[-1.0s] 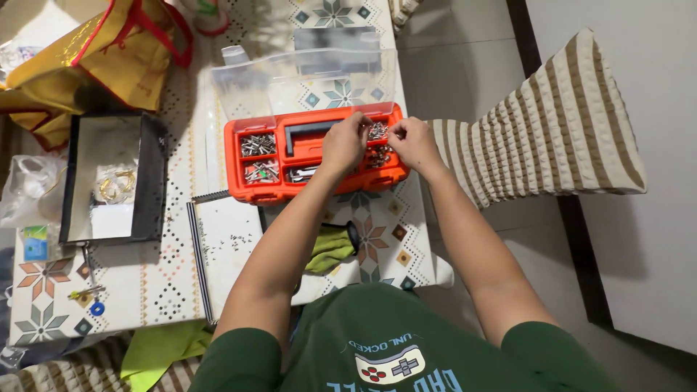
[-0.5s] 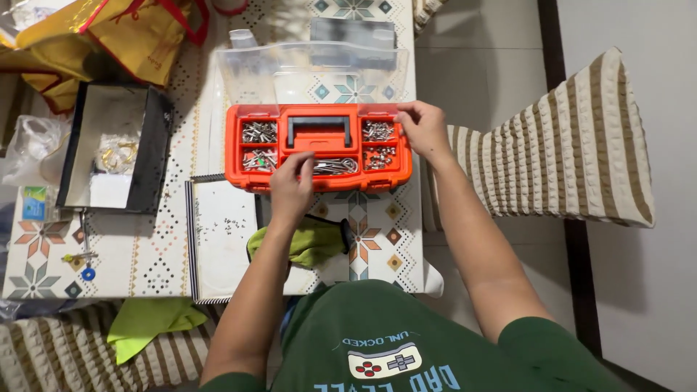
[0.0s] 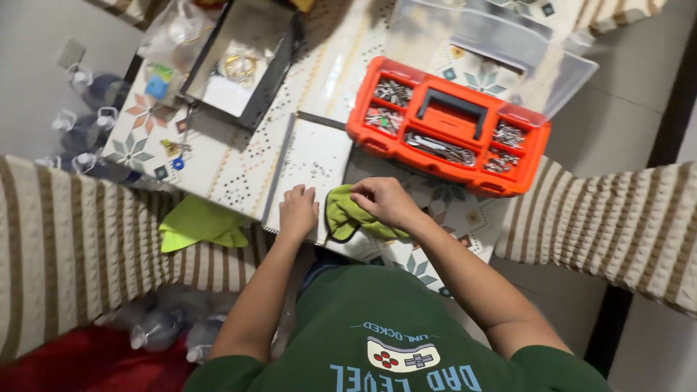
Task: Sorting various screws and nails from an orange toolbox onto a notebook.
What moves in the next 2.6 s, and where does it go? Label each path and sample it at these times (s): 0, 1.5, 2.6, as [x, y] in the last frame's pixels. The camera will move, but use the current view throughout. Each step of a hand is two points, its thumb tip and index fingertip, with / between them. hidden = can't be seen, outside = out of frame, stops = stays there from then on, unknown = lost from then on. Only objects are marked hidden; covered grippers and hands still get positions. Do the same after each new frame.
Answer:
left hand: [316, 203]/[312, 188] [283, 166]/[286, 161] [295, 166]/[297, 164]
right hand: [354, 197]/[354, 191] [314, 157]/[321, 160] [337, 163]/[336, 159]

